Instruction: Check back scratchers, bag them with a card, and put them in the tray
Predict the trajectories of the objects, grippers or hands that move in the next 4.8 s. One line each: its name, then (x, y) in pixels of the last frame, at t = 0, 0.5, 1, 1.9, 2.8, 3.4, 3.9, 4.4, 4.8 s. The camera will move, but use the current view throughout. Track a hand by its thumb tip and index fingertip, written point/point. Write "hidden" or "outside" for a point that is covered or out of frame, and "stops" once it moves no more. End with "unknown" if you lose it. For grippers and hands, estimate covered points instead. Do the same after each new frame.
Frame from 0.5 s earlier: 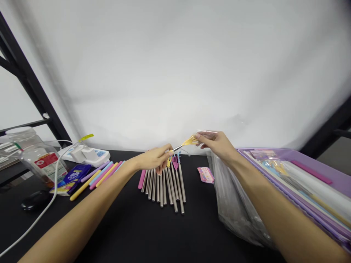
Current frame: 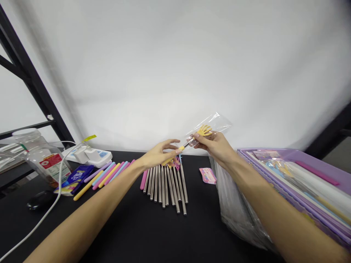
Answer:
yellow back scratcher: (183, 148) (186, 146) (203, 137) (212, 131) (190, 184) (191, 205) (191, 205) stops
clear plastic sleeve bag: (206, 129) (201, 132) (223, 122) (216, 132) (193, 196) (193, 207) stops
small pink card: (208, 175) (208, 175) (208, 175) (208, 175) (208, 175) (208, 175) (208, 174) (204, 162) (194, 149)
left hand: (182, 151)/(181, 143) (183, 147)/(180, 156) (186, 160)/(188, 153) (186, 170)/(186, 154) (184, 146)/(184, 139) (187, 168)/(188, 144) (187, 170)/(190, 146) (189, 171)/(190, 148) (189, 172)/(189, 145)
right hand: (193, 134)/(191, 137) (188, 141)/(186, 145) (191, 144)/(190, 141) (199, 132)/(201, 134) (182, 166)/(185, 169) (215, 186)/(207, 169) (213, 186)/(205, 168) (206, 174)/(199, 156) (196, 150)/(194, 147)

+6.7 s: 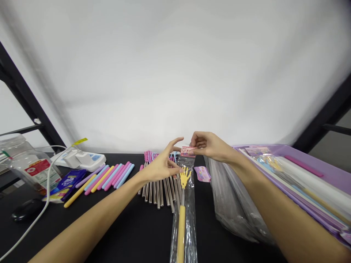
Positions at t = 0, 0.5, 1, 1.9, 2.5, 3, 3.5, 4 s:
yellow back scratcher: (182, 208) (182, 206) (183, 204) (207, 157) (295, 181) (294, 177) stops
clear plastic sleeve bag: (185, 208) (185, 207) (185, 206) (204, 155) (292, 179) (291, 175) stops
small pink card: (188, 151) (187, 154) (185, 155) (177, 130) (255, 145) (260, 149) stops
left hand: (185, 171)/(183, 138) (184, 169)/(181, 137) (183, 167)/(179, 136) (177, 136)/(168, 125) (255, 176)/(267, 170) (233, 161)/(225, 163) (240, 185)/(235, 186) (231, 181)/(232, 175)
right hand: (189, 152)/(194, 147) (186, 150)/(185, 150) (185, 152)/(188, 149) (198, 153)/(198, 144) (287, 174)/(277, 160) (291, 167)/(288, 169) (246, 176)/(236, 172) (240, 171)/(234, 171)

